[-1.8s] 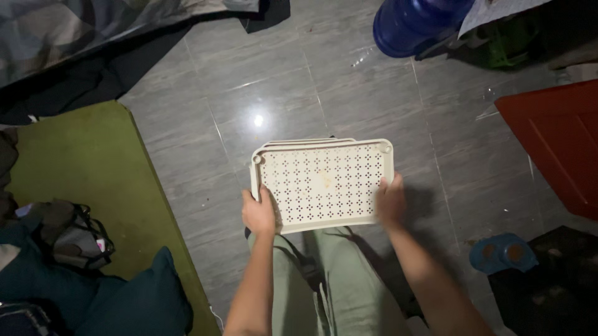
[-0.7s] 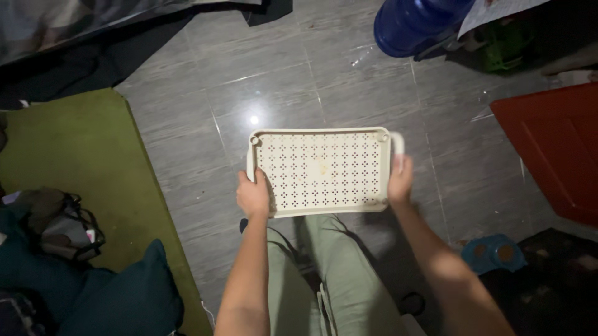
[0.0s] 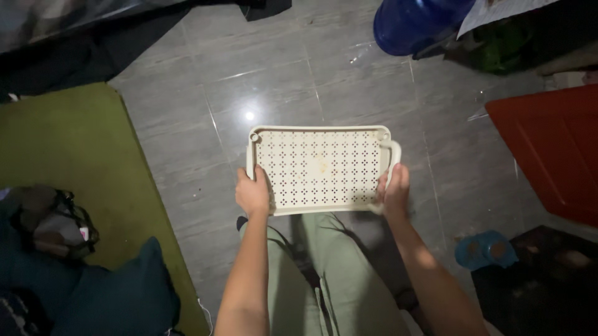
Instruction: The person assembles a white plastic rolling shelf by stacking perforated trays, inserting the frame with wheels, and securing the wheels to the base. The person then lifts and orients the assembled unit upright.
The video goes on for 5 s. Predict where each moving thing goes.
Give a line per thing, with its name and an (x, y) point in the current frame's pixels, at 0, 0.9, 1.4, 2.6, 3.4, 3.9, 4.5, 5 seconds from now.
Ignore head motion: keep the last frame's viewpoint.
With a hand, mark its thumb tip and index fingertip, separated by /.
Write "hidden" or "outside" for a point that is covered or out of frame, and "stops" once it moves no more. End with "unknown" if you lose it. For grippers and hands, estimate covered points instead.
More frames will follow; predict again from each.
white perforated plastic rolling shelf: (320, 170) (327, 173) (332, 176) (331, 177) (291, 190) (283, 188) (279, 190) (265, 189)
white U-shaped plastic handle: (394, 174) (403, 169) (409, 175) (405, 177) (361, 183) (354, 185) (349, 179) (330, 170)
white U-shaped plastic handle: (250, 172) (257, 174) (263, 174) (263, 175) (221, 202) (216, 199) (210, 207) (204, 220)
left hand: (259, 165)/(250, 174) (265, 169)/(258, 177) (271, 171)/(262, 178) (272, 169)/(262, 177) (230, 195)/(221, 203) (225, 191)/(212, 196) (220, 200)/(213, 208) (225, 205)/(211, 201)
right hand: (402, 164)/(390, 170) (404, 162)/(396, 167) (412, 166)/(403, 174) (406, 170)/(402, 174) (355, 182)/(351, 190) (349, 192)/(351, 197) (341, 187)/(346, 189) (317, 152)/(326, 144)

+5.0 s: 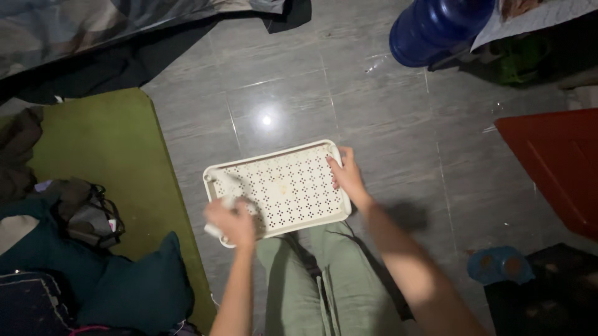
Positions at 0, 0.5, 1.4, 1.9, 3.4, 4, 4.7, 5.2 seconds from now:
white U-shaped plastic handle: (341, 175) (340, 176) (343, 176) (345, 178) (349, 171) stops
white U-shaped plastic handle: (220, 217) (282, 186) (282, 187) (283, 185) (287, 183) (280, 183) (210, 209) (210, 207)
left hand: (240, 203)/(226, 199) (309, 192)/(293, 168) (310, 193)/(297, 169) (310, 190)/(297, 167) (308, 186)/(298, 164) (291, 186)/(291, 173) (213, 204)/(212, 206) (214, 203)/(214, 208)
right hand: (328, 157)/(338, 149) (328, 156)/(331, 146) (333, 161)/(340, 154) (342, 187)/(346, 195) (343, 182)/(349, 176) (345, 182)/(352, 186) (349, 175)/(354, 181) (345, 176)/(352, 179)

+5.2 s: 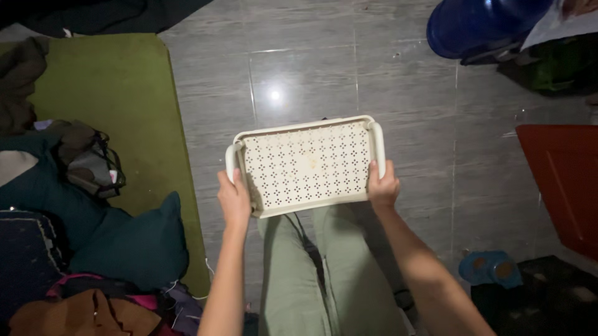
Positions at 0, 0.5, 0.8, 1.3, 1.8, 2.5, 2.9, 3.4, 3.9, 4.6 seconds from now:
white U-shaped plastic handle: (380, 156) (377, 155) (376, 155) (376, 155) (376, 152) (373, 157) (371, 160) (371, 162) (368, 160) (375, 158)
left hand: (236, 172)/(234, 177) (234, 166)/(231, 169) (242, 166)/(236, 168) (242, 162)/(239, 167) (244, 168)/(242, 172) (244, 170)/(241, 174) (243, 171)/(241, 175) (244, 175)/(241, 177) (240, 170)/(237, 174) (248, 166)/(249, 175)
right hand: (373, 162)/(378, 167) (369, 161)/(375, 166) (369, 161)/(375, 167) (368, 163)/(373, 167) (367, 152)/(367, 157) (367, 153)/(367, 157) (367, 155)/(368, 158) (366, 158)/(368, 158) (364, 156)/(366, 155) (369, 151)/(369, 154)

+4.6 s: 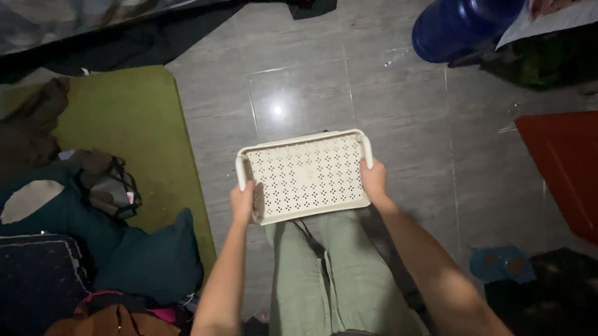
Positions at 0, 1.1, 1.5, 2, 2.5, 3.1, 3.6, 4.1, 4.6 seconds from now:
white perforated plastic rolling shelf: (305, 176) (310, 182) (309, 183) (310, 181) (309, 180) (309, 178) (307, 170) (314, 169) (313, 169)
white U-shaped plastic handle: (369, 164) (372, 183) (372, 182) (371, 181) (373, 178) (372, 173) (370, 161) (386, 158) (387, 157)
left hand: (250, 180)/(252, 188) (245, 150)/(241, 151) (245, 155)/(244, 157) (247, 149)/(245, 152) (246, 148)/(243, 153) (247, 149)/(241, 153) (253, 180)/(250, 183) (255, 176)/(257, 183) (253, 177)/(256, 182)
right hand: (362, 158)/(363, 160) (366, 177)/(369, 181) (367, 177)/(371, 176) (366, 175)/(369, 178) (368, 173)/(368, 177) (368, 168)/(370, 168) (362, 156)/(362, 166) (374, 151)/(375, 159) (376, 150)/(375, 157)

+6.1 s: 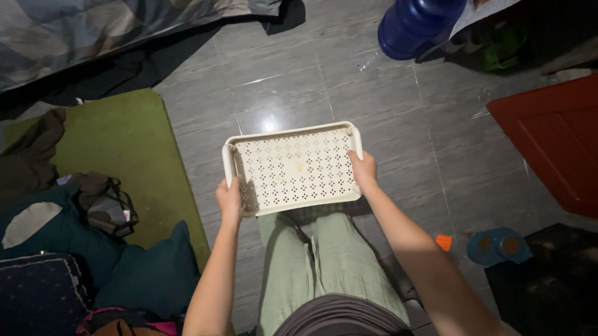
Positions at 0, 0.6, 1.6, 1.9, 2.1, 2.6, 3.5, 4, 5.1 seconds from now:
white perforated plastic rolling shelf: (294, 168) (295, 178) (290, 184) (292, 185) (292, 184) (291, 184) (289, 190) stops
white U-shaped plastic handle: (359, 156) (360, 171) (353, 179) stops
white U-shaped plastic handle: (229, 177) (231, 181) (229, 194) (230, 195) (233, 195) (233, 200) (232, 203) stops
left hand: (236, 177)/(239, 180) (236, 181)/(239, 183) (236, 197)/(238, 201) (238, 198)/(239, 200) (241, 198)/(242, 199) (241, 202)/(242, 209) (238, 201)/(236, 207) (238, 203)/(235, 210) (240, 208)/(238, 215)
right hand: (350, 151)/(351, 157) (351, 168)/(351, 172) (345, 175)/(346, 181) (345, 174)/(347, 180) (343, 179)/(344, 181) (341, 181)/(344, 186) (341, 176)/(343, 180) (341, 176)/(343, 179) (345, 181)/(349, 186)

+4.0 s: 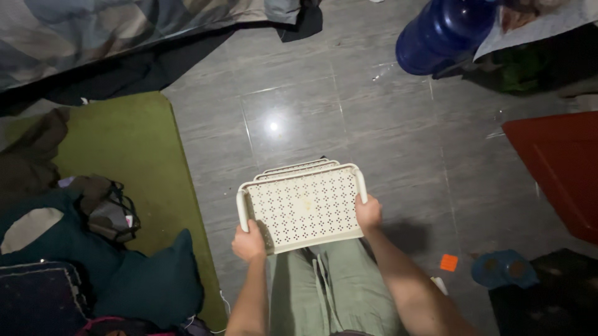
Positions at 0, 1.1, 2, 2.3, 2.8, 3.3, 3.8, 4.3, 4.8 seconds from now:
white perforated plastic rolling shelf: (303, 206) (305, 210) (306, 210) (305, 210) (306, 210) (305, 211) (303, 209) (320, 208) (320, 207)
white U-shaped plastic handle: (364, 197) (367, 200) (368, 201) (368, 201) (369, 201) (368, 201) (367, 200) (386, 192) (391, 201)
white U-shaped plastic handle: (244, 220) (246, 223) (246, 224) (246, 224) (246, 224) (246, 225) (244, 221) (265, 224) (286, 219)
left hand: (250, 219)/(246, 226) (252, 224)/(249, 231) (251, 224)/(250, 231) (251, 225)/(250, 231) (251, 225)/(250, 232) (252, 226)/(250, 233) (250, 221)/(248, 227) (278, 230)/(262, 218) (298, 231)/(272, 214)
right hand: (358, 194)/(360, 196) (363, 200)/(365, 204) (363, 200)/(365, 200) (362, 200)/(364, 202) (363, 200)/(365, 203) (364, 202)/(366, 204) (362, 199)/(364, 200) (378, 189)/(380, 188) (384, 202)/(399, 195)

